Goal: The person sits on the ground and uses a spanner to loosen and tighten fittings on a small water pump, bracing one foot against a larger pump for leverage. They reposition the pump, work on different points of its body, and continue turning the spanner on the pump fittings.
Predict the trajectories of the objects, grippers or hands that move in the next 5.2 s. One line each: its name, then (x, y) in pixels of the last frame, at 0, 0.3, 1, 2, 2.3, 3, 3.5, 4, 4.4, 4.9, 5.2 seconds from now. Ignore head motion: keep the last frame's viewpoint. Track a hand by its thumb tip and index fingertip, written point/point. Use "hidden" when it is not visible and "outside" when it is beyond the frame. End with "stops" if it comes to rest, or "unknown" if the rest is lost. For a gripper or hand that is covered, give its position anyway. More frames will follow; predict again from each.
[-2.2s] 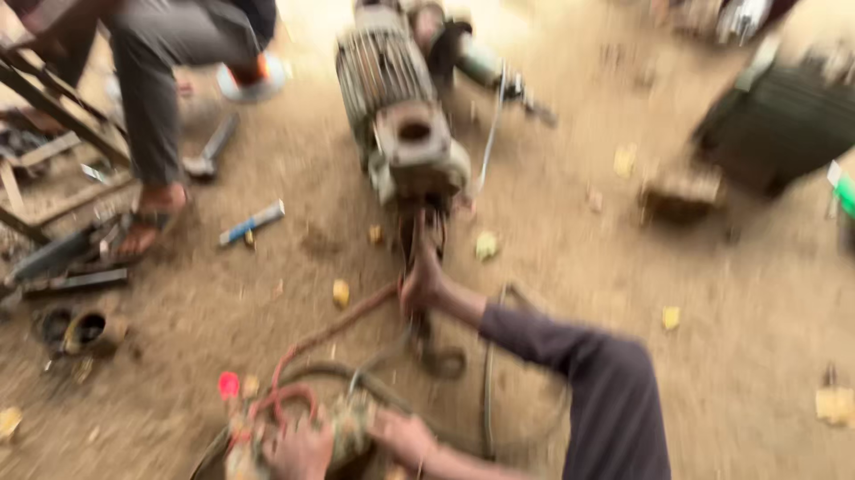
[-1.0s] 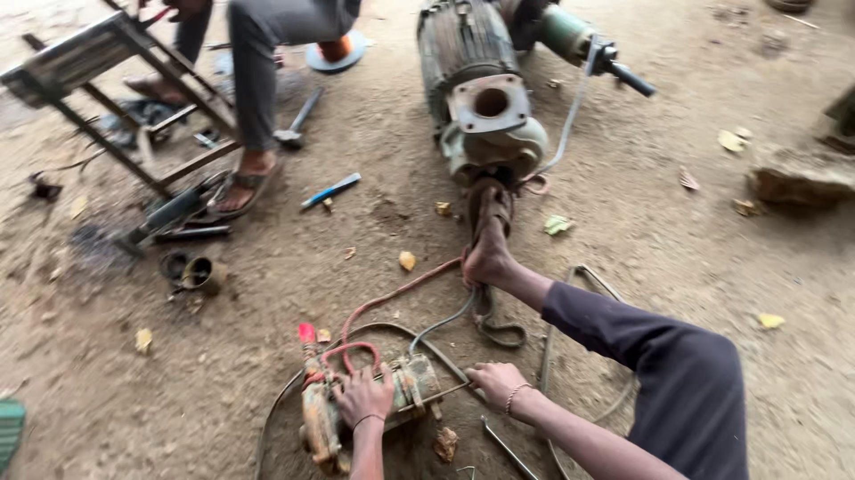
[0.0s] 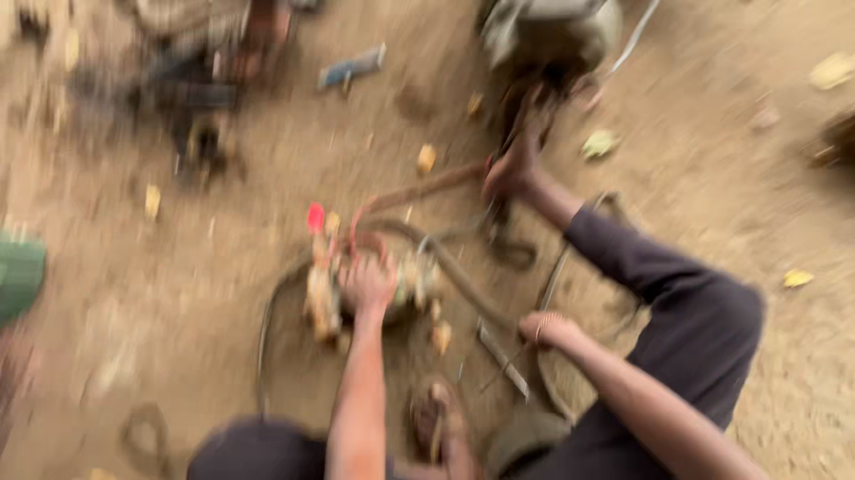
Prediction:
small rusty green water pump: (371, 284) (374, 280) (376, 276) (381, 284) (379, 288) (391, 295) (389, 295) (392, 298) (393, 310) (395, 313) (391, 305)
silver ring spanner: (502, 360) (502, 360) (507, 350) (450, 217) (445, 199) (421, 216) (413, 217) (415, 219) (411, 222) (415, 225) (412, 235)
long rusty bolt: (514, 357) (542, 293) (505, 261) stops
left hand: (390, 256)/(376, 265) (389, 245)/(374, 249) (384, 243)/(380, 247) (383, 252)/(384, 255) (385, 259)/(383, 259) (396, 266)/(393, 266) (396, 269)/(393, 268) (404, 263)/(398, 272) (406, 280)/(400, 279) (417, 275)/(410, 285) (411, 258)/(410, 284)
right hand: (530, 340)/(530, 338) (543, 294)/(535, 287) (496, 334)/(501, 327) (452, 227)/(452, 231) (442, 200)/(455, 208) (424, 222)/(435, 228) (417, 218)/(422, 230) (409, 162)/(407, 184) (417, 172)/(420, 202) (414, 173)/(418, 196) (424, 208)/(430, 230)

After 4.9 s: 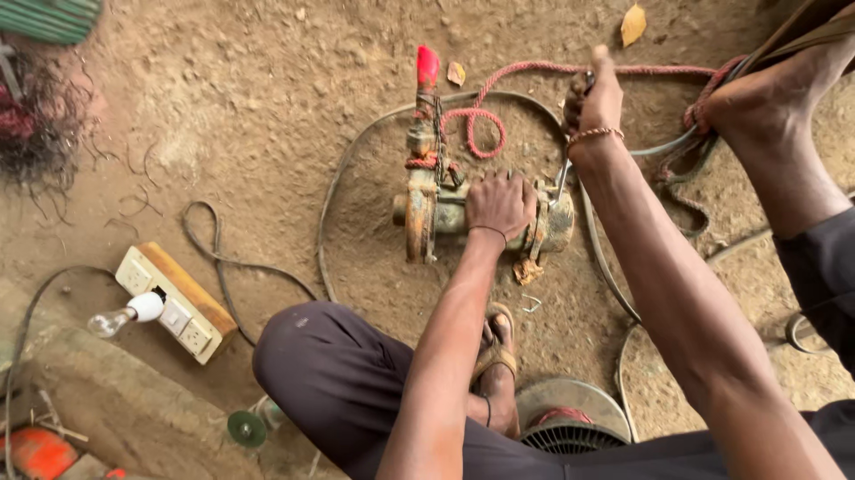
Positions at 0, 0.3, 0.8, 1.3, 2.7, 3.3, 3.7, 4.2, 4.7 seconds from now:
small rusty green water pump: (484, 215) (484, 205) (478, 198) (475, 194) (486, 201) stops
silver ring spanner: (574, 133) (593, 160) (552, 237) (583, 221) (576, 123) (582, 239) (680, 187) (566, 128) (586, 233)
left hand: (528, 184)/(511, 190) (530, 162)/(512, 189) (543, 151)/(528, 159) (514, 174)/(505, 171) (527, 175)/(512, 166) (524, 171)/(513, 156) (520, 170)/(511, 166) (520, 171)/(510, 179) (520, 171)/(512, 176)
right hand: (599, 54)/(589, 91) (614, 122)/(604, 155) (552, 278)/(543, 251) (565, 250)/(554, 245) (581, 77)/(579, 97) (576, 240)/(575, 223) (675, 172)/(653, 172) (565, 98)/(561, 139) (581, 236)/(573, 224)

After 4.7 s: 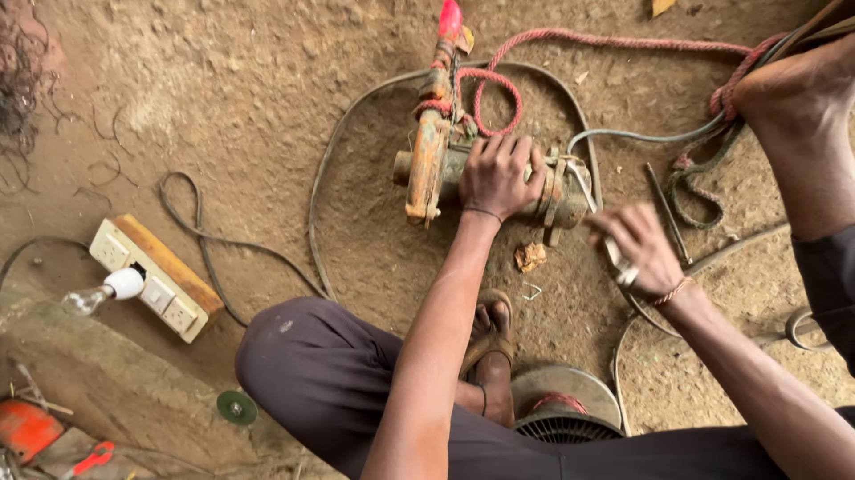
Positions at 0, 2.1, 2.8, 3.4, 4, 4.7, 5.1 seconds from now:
silver ring spanner: (598, 220) (607, 118) (617, 151) (600, 153) (614, 145) (611, 101) (605, 220)
left hand: (533, 150)/(524, 156) (545, 148)/(546, 115) (546, 158)/(539, 151) (548, 159)/(542, 146) (532, 158)/(525, 155) stops
right hand: (592, 222)/(585, 210) (593, 152)/(599, 139) (561, 168)/(563, 156) (573, 169)/(566, 152) (612, 139)/(599, 143) (617, 67)/(604, 104) (589, 221)/(599, 204)

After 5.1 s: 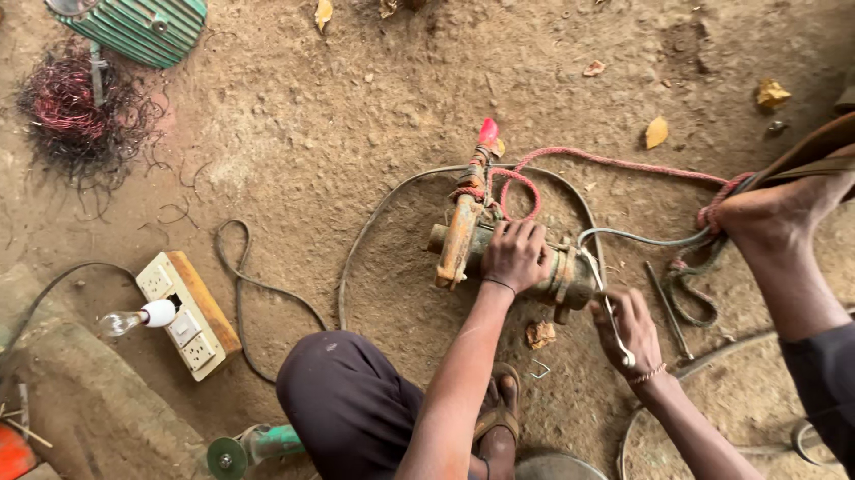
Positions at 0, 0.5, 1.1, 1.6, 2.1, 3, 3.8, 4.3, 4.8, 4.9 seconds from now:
silver ring spanner: (607, 307) (672, 244) (600, 209) (684, 281) (593, 205) (618, 254) (614, 255) (602, 242) (599, 243) (624, 232)
right hand: (592, 306)/(600, 292) (661, 241)/(653, 250) (598, 207)/(601, 217) (681, 265)/(671, 269) (587, 188)/(594, 208) (598, 244)/(599, 240) (579, 254)/(580, 244) (576, 252)/(576, 243) (580, 247)/(582, 241) (602, 224)/(597, 225)

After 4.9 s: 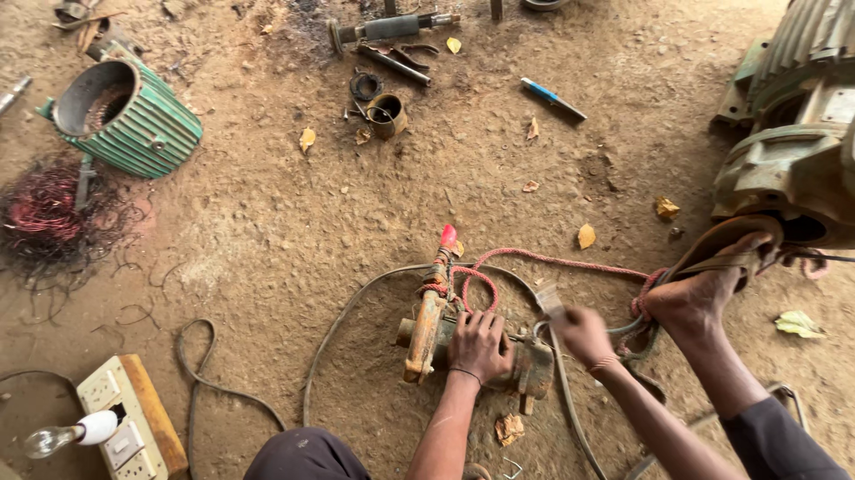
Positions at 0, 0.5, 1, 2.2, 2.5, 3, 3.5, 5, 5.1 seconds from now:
small rusty green water pump: (476, 351) (474, 352) (475, 354) (468, 347) (471, 352) (472, 355) (470, 354) (456, 338) (455, 334)
silver ring spanner: (574, 327) (595, 329) (545, 305) (541, 397) (584, 325) (537, 305) (563, 385) (618, 447) (632, 463)
left hand: (503, 338)/(497, 327) (503, 339)/(497, 331) (501, 339)/(495, 331) (498, 332)/(493, 328) (498, 333)/(494, 328) (498, 337)/(492, 336) (499, 336)/(494, 329) (489, 328)/(490, 320) (485, 323)/(487, 314)
right hand: (555, 319)/(551, 321) (601, 310)/(585, 331) (537, 278)/(550, 295) (550, 387)/(540, 366) (576, 316)/(568, 336) (527, 295)/(535, 323) (549, 376)/(550, 364) (606, 440)/(611, 447) (618, 454)/(615, 462)

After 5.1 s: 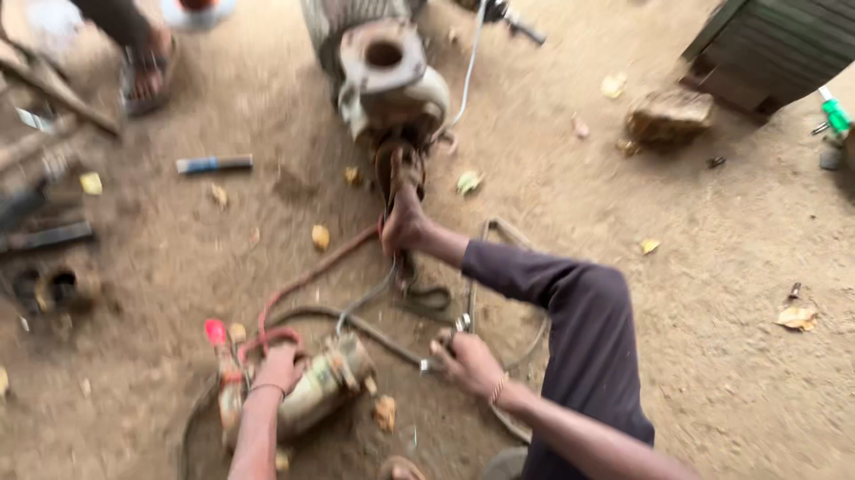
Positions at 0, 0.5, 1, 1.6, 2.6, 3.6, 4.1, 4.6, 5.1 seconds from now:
small rusty green water pump: (297, 389) (296, 386) (291, 391) (291, 391) (299, 386) (305, 393) (315, 394) (306, 390) (307, 385)
silver ring spanner: (446, 344) (439, 355) (357, 340) (343, 343) (336, 337) (340, 306) (390, 323) (339, 302) (381, 356)
left hand: (311, 357)/(309, 350) (306, 363)/(305, 354) (296, 364)/(297, 358) (297, 365)/(293, 366) (293, 372)/(293, 364) (300, 366)/(294, 357) (308, 363)/(301, 355) stops
right hand: (434, 349)/(440, 355) (428, 356)/(434, 361) (351, 343)/(346, 339) (345, 350)/(344, 342) (331, 345)/(333, 338) (329, 303)/(348, 311) (371, 323)/(380, 333) (325, 304)/(343, 305) (364, 319)/(369, 318)

